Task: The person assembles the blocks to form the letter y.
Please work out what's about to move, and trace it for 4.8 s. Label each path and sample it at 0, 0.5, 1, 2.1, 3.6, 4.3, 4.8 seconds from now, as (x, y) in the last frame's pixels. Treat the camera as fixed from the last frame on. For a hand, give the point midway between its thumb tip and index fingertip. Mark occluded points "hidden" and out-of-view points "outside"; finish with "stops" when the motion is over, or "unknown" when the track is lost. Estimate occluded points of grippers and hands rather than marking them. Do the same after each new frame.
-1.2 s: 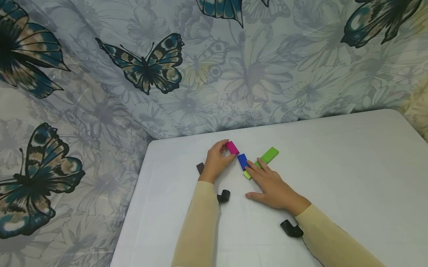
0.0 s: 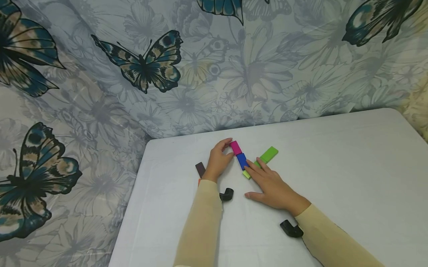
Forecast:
left hand: (238, 146) (240, 146) (239, 146) (235, 143) (200, 160) (205, 169) (206, 169)

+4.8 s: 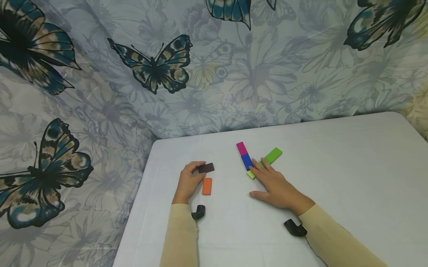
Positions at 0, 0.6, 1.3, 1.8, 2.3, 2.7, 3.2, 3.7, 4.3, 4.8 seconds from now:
dark brown block: (206, 168) (204, 166) (201, 163) (205, 163) (211, 163) (219, 166) (234, 174) (243, 181) stops
left hand: (211, 168) (209, 166) (206, 164) (209, 163) (215, 164) (223, 167) (238, 174) (247, 181) stops

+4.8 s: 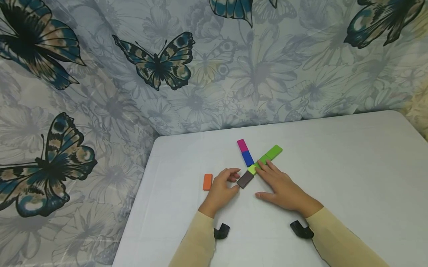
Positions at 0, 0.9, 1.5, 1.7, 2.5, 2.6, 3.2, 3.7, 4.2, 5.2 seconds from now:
orange block: (207, 182) (207, 182) (207, 182) (207, 182) (207, 182) (207, 182) (207, 182) (215, 183) (218, 179) (216, 172)
left hand: (245, 179) (242, 171) (226, 163) (219, 161) (197, 159) (197, 159) (208, 173) (216, 178) (223, 179) (222, 173)

